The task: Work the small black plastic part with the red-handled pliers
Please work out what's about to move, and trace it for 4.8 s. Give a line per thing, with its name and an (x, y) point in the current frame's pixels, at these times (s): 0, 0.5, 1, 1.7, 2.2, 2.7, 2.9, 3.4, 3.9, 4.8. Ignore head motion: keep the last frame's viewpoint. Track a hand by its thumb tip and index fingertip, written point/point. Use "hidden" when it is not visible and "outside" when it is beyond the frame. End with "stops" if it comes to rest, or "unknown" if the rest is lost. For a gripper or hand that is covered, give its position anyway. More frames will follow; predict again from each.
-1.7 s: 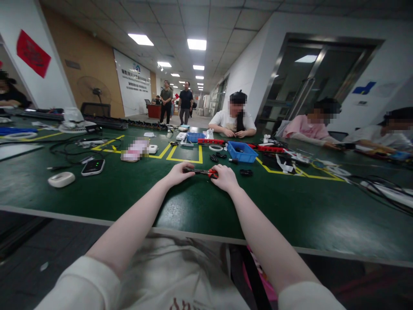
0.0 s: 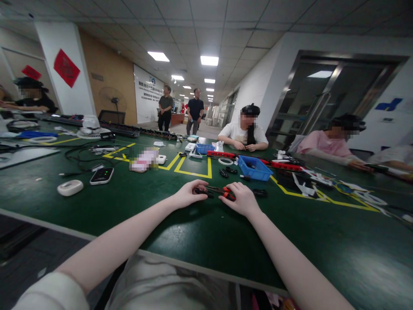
left hand: (207, 197)/(208, 185) (207, 196)/(207, 184) (206, 195)/(206, 184) (206, 197)/(207, 187) (206, 195)/(206, 187) (204, 200)/(205, 190) (203, 201)/(204, 193) (221, 220)/(230, 215) (237, 272)/(254, 250) (222, 234)/(232, 217)

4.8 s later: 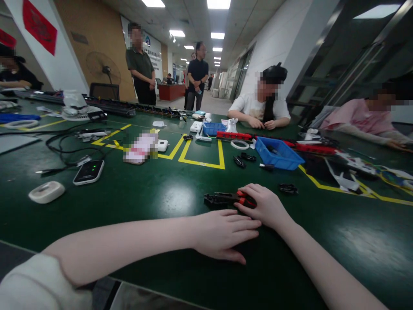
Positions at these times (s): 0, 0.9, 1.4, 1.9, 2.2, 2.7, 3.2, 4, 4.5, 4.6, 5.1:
small black plastic part: (218, 202) (218, 202) (219, 202) (217, 201) (217, 202) (215, 201) (214, 200) (209, 198) (207, 197) (207, 196) (211, 199)
left hand: (246, 265)/(258, 234) (208, 198)/(215, 186) (220, 210)/(225, 201) (215, 207)/(221, 198) (214, 207)/(219, 198) (212, 205)/(217, 197) (211, 205)/(217, 194) (210, 205)/(216, 190) (209, 202)/(215, 194) (207, 199)/(216, 192) (204, 196)/(216, 193)

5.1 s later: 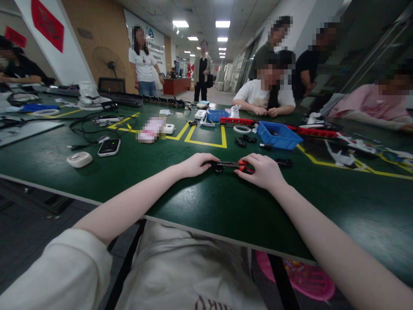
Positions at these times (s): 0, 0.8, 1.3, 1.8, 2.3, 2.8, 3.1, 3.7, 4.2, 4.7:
left hand: (210, 165)/(221, 162) (210, 167)/(222, 164) (210, 165)/(222, 165) (220, 177)/(223, 167) (218, 178)/(224, 166) stops

